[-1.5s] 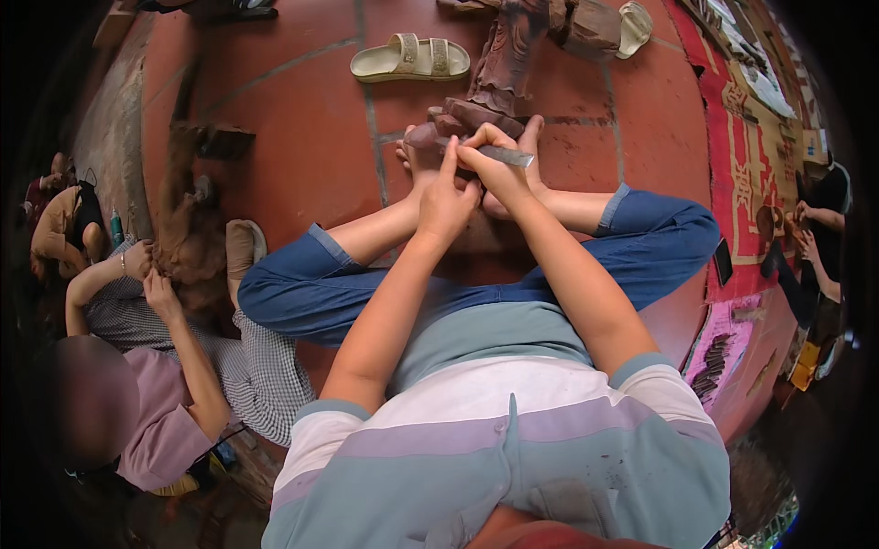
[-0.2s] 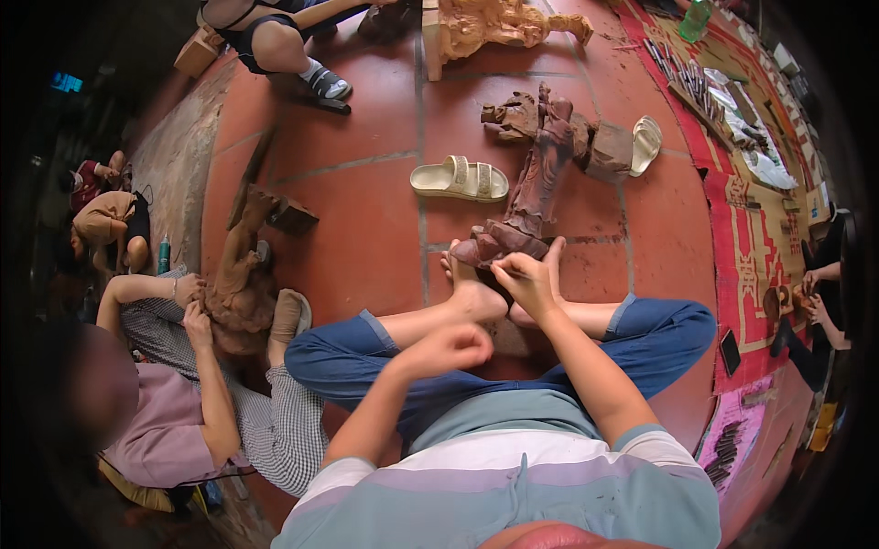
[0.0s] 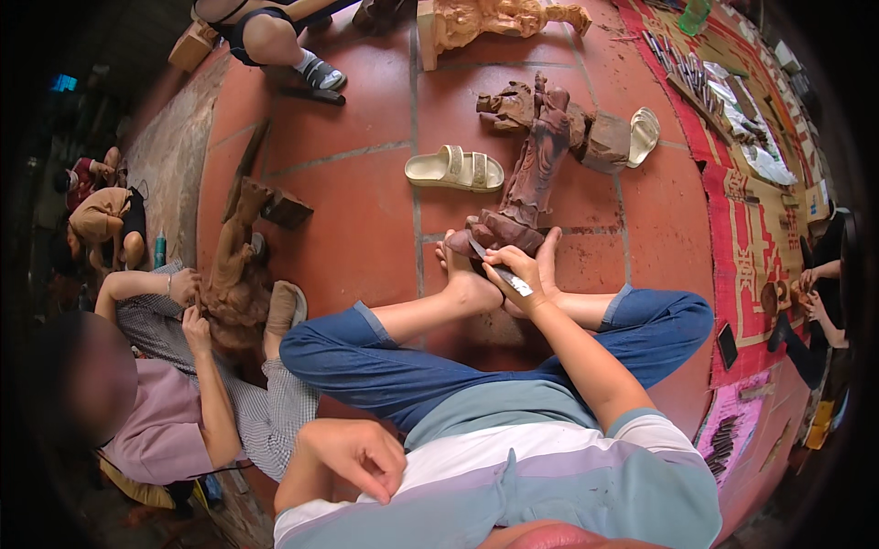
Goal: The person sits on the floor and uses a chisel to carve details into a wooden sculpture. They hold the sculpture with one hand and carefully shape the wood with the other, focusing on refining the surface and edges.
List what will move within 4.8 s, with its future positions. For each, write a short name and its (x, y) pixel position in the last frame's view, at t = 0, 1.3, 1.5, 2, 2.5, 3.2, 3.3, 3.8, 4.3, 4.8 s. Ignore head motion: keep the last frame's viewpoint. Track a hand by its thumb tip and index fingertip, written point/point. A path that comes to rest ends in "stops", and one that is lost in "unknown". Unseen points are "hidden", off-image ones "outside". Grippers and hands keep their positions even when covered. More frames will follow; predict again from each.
left hand: (382, 502)/(380, 497) (401, 466)/(418, 470) (409, 458)/(434, 459) (417, 476)/(430, 480) (397, 480)/(413, 488) (482, 290)/(450, 281) stops
right hand: (485, 262)/(489, 256) (485, 255)/(481, 253) (490, 268)/(485, 267) (490, 276)/(487, 279) (491, 266)/(489, 272) (495, 281)/(492, 285) (492, 268)/(487, 269) (499, 276)/(492, 276) (492, 270)/(498, 269) (491, 265)/(496, 264)

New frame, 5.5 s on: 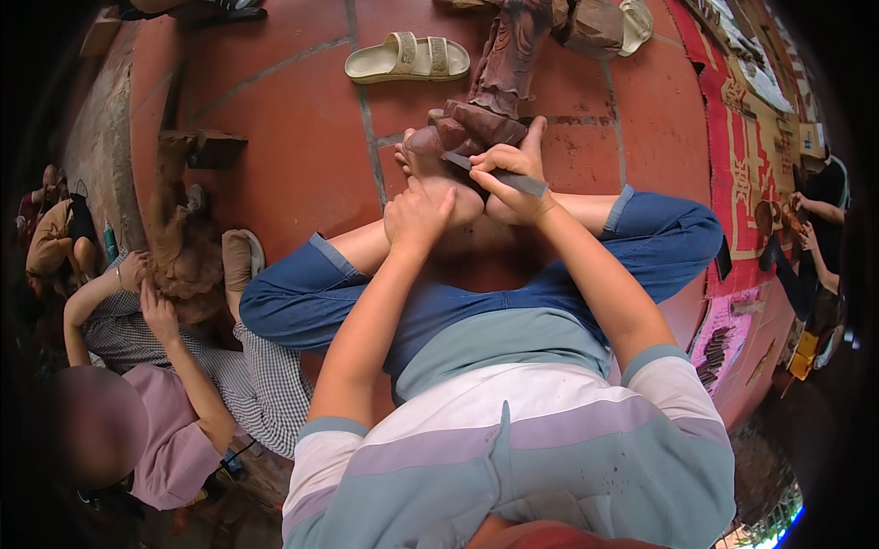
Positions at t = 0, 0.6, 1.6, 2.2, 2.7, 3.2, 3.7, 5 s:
flat metal carving blade: (497, 174) (498, 170) (490, 156) (492, 155) (496, 175) (486, 156) (495, 162) (713, 116)
left hand: (451, 190)/(414, 189) (451, 191)/(415, 189) (452, 189)/(415, 188) (453, 190)/(417, 188) (454, 190)/(418, 189) (458, 191)/(419, 187) (460, 187)/(423, 184) (334, 233)/(323, 210)
right hand: (472, 172)/(475, 168) (471, 172)/(478, 172) (462, 158)/(467, 159) (464, 155)/(468, 158) (470, 165)/(474, 169) (455, 148)/(464, 149) (472, 158)/(475, 157) (748, 117)/(720, 92)

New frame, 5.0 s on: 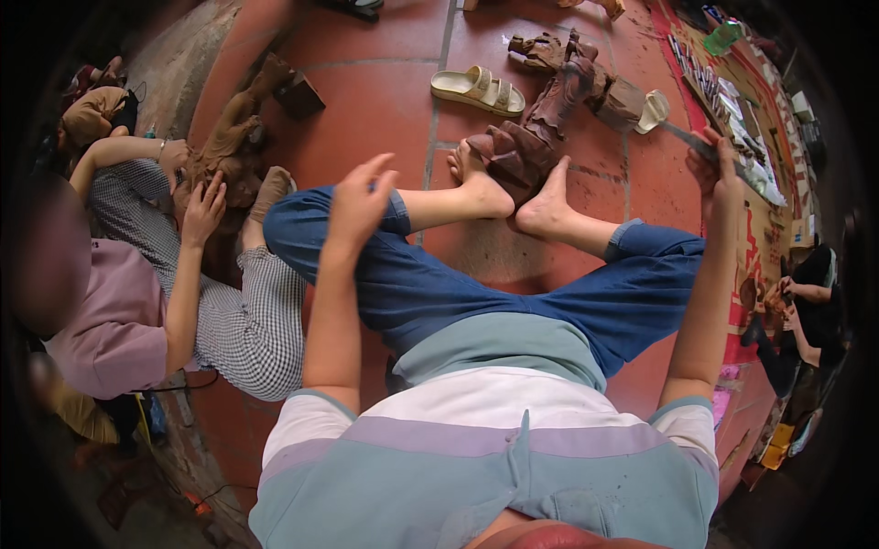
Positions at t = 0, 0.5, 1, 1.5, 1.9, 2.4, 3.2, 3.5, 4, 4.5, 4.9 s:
flat metal carving blade: (698, 145) (693, 42) (550, 35) (496, 75) (479, 76) (637, 32) (662, 129) (650, 121) (578, 78) (506, 47) (526, 121)
dark reddish wooden statue: (552, 107) (552, 107) (552, 107) (552, 107) (552, 107) (552, 107) (552, 107) (559, 105) (488, 94) (439, 97) (442, 101)
cream two-strap sandal: (478, 92) (478, 92) (478, 92) (478, 95) (474, 101) (576, 12) (637, 198) stops
rough brown wood block: (600, 88) (600, 88) (600, 88) (600, 88) (600, 88) (600, 88) (600, 88) (592, 67) (508, 46) (434, 51) (432, 54)
left hand: (392, 174)/(387, 157) (258, 232)/(290, 212) (380, 218)/(409, 231) (428, 221)/(426, 215) (428, 230)/(424, 228) (418, 219)/(411, 211) (560, 123)/(529, 88) (561, 137)/(531, 101) (505, 121)/(465, 96) (464, 115)/(417, 106) (458, 120)/(424, 114)
right hand: (722, 141)/(703, 129) (718, 44)/(699, 21) (544, 47)/(535, 51) (479, 80)/(505, 80) (480, 82)/(488, 79) (619, 26)/(613, 28) (644, 116)/(650, 134) (629, 105)/(633, 111) (558, 76)/(562, 78) (490, 55)/(496, 46) (508, 119)/(502, 119)

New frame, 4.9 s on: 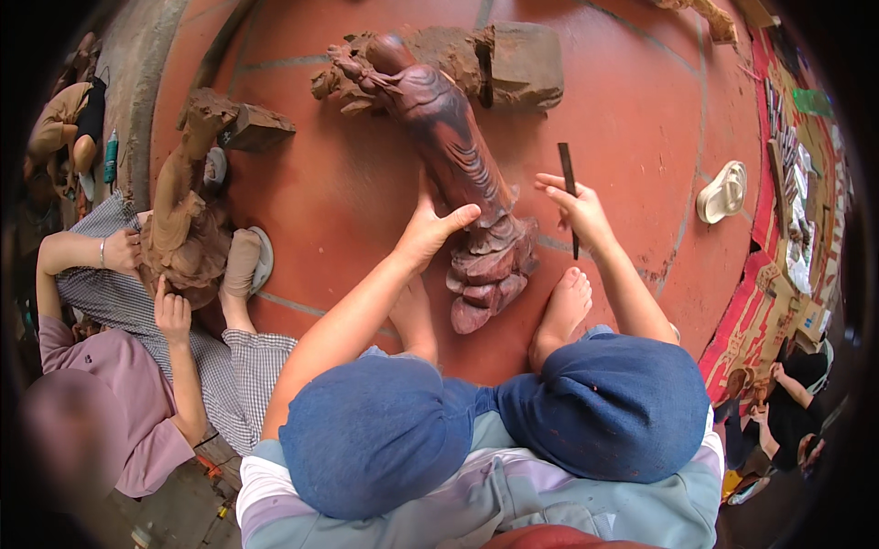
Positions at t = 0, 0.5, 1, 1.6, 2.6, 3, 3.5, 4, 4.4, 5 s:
flat metal carving blade: (570, 195) (523, 209) (525, 220) (605, 41) (489, 71) (501, 76) (485, 73) (503, 69) (482, 70) (482, 68)
left hand: (476, 207)/(431, 159) (466, 196)/(444, 171) (452, 206)/(424, 182) (465, 292)/(446, 222) (460, 314)/(451, 250) stops
right hand: (547, 189)/(539, 176) (507, 218)/(501, 211) (505, 234)/(498, 222) (564, 62)/(558, 38) (452, 94)/(462, 78) (466, 89)/(474, 76) (445, 98)/(454, 86) (453, 91)/(462, 83) (440, 95)/(451, 86) (438, 97)/(448, 87)

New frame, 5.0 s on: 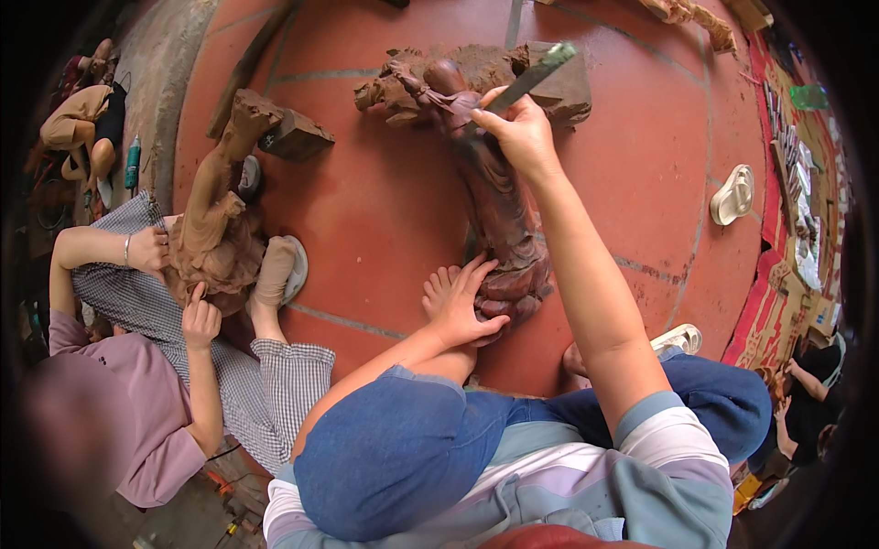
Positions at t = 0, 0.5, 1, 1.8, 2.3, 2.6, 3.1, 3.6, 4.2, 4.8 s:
flat metal carving blade: (519, 86) (548, 91) (534, 90) (530, 84) (540, 89) (551, 90) stops
right hand: (480, 113)/(488, 104) (497, 108)/(506, 100) (488, 110)/(495, 103) (492, 108)/(501, 101) (498, 105)/(507, 100) (512, 102)/(519, 95) (524, 104)/(525, 97) (532, 94)/(533, 91) (520, 96)/(523, 91) (520, 102)/(526, 94)

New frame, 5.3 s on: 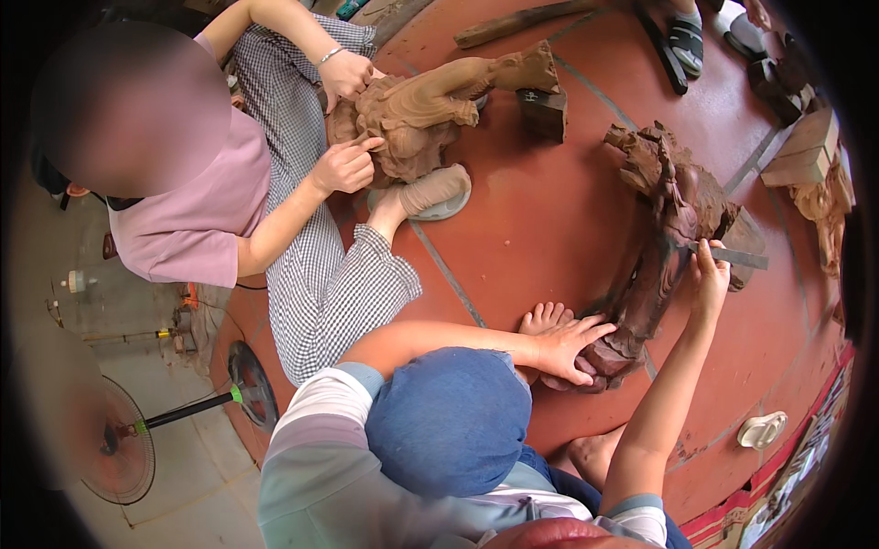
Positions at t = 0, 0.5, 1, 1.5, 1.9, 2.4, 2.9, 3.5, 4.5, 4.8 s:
flat metal carving blade: (725, 255) (731, 243) (728, 248) (727, 249) (727, 242) (705, 214) (723, 202) (704, 222) (711, 191) (693, 179)
dark reddish wooden statue: (657, 277) (652, 279) (639, 276) (639, 277) stops
right hand: (702, 242)/(709, 241) (697, 231)/(704, 233) (695, 233)/(704, 233) (695, 232)/(703, 234) (682, 230)/(693, 230) (674, 233)/(682, 230) (677, 226)/(682, 218) (675, 231)/(682, 223) (674, 224)/(680, 217) (671, 216)/(676, 208)

